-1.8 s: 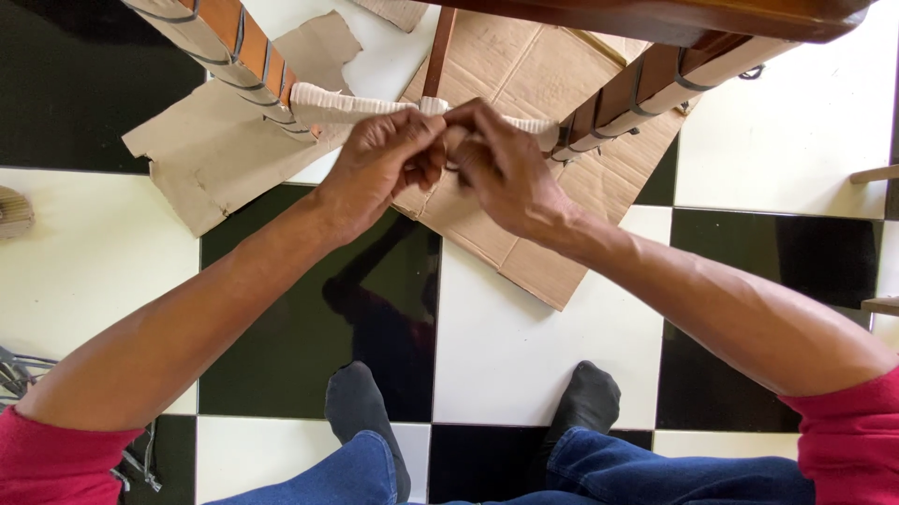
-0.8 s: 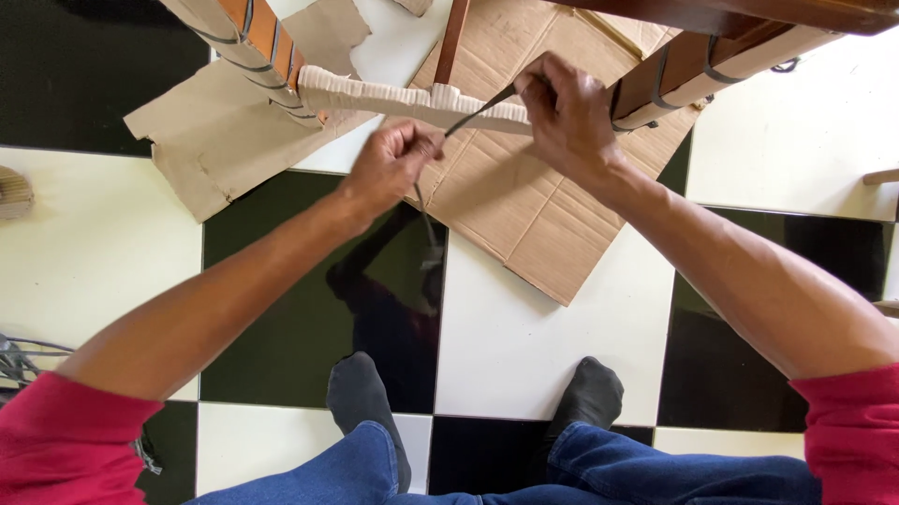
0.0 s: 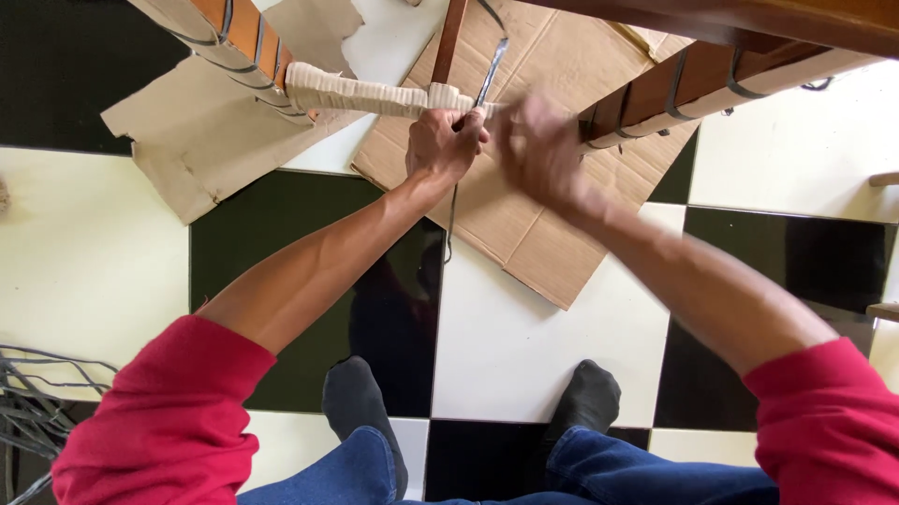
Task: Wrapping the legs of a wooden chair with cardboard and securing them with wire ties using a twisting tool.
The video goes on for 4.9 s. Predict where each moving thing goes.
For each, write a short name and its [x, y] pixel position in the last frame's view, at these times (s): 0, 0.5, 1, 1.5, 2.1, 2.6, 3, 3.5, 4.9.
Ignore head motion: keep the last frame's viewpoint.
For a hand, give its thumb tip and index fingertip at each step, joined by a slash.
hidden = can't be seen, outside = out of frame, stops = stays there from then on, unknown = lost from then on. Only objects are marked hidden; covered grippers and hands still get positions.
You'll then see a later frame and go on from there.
black plastic tie strip: [478, 107] [471, 115] [471, 123] [470, 121] [471, 116] [461, 128] [467, 103] [467, 92] [471, 116]
left hand: [477, 111]/[483, 143] [473, 123]/[483, 148] [474, 130]/[482, 149] [468, 134]/[467, 167] [455, 162]/[462, 140] [453, 139]/[457, 135] [459, 129]/[465, 123] [464, 73]/[464, 74] [466, 83]/[466, 106]
right hand: [500, 122]/[501, 107] [486, 120]/[468, 109] [484, 131]/[480, 105] [456, 172]/[453, 162] [459, 170]/[466, 179] [471, 125]/[459, 120] [479, 92]/[475, 93] [465, 112]/[467, 119] [475, 99]/[470, 95]

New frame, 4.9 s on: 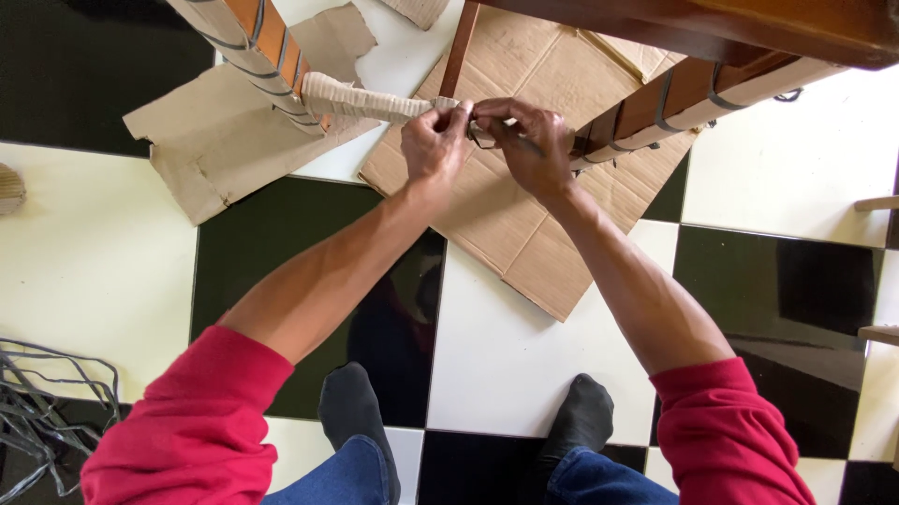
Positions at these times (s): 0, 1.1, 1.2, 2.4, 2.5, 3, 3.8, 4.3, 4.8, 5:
black plastic tie strip: [475, 133] [479, 127] [477, 126] [483, 111] [485, 111] [480, 121] stops
left hand: [471, 102]/[470, 124] [466, 182]/[457, 185] [461, 183]/[454, 185] [498, 66]/[486, 69] [496, 79]/[488, 65] [467, 118]/[464, 111] [472, 130]/[470, 125] [472, 126]/[470, 119] [471, 122]/[470, 121] [470, 119]/[464, 123]
right hand: [479, 118]/[475, 114] [489, 67]/[494, 85] [489, 73]/[506, 105] [472, 117]/[485, 133] [477, 113]/[484, 131] [488, 103]/[490, 110] [488, 96]/[501, 93] [477, 129]/[483, 121] [492, 110]/[494, 87] [497, 100]/[509, 89]

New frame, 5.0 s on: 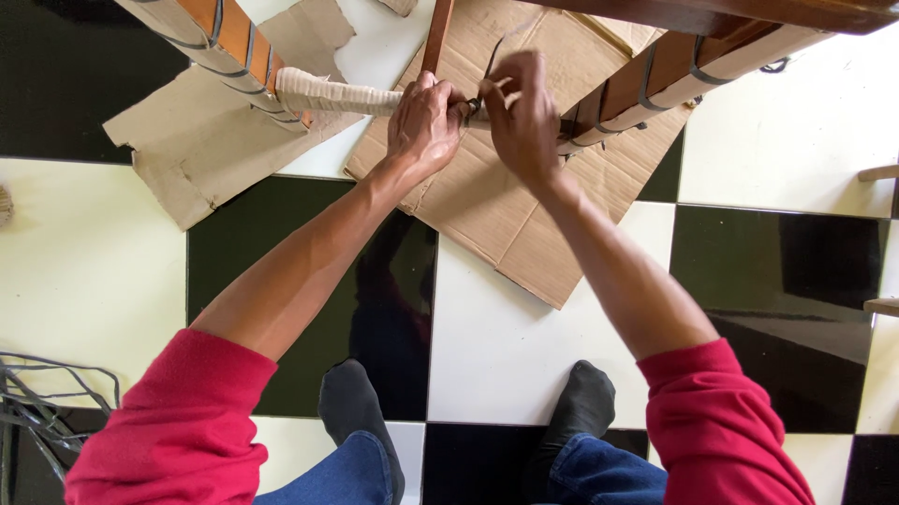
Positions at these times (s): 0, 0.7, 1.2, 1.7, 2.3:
left hand: [460, 104]/[454, 109] [457, 103]/[454, 114] [461, 120]/[463, 104] [443, 74]/[446, 76] [391, 48]/[403, 5]
right hand: [485, 82]/[497, 70] [475, 117]/[475, 106] [483, 125]/[486, 119] [500, 144]/[499, 144] [523, 206]/[527, 203]

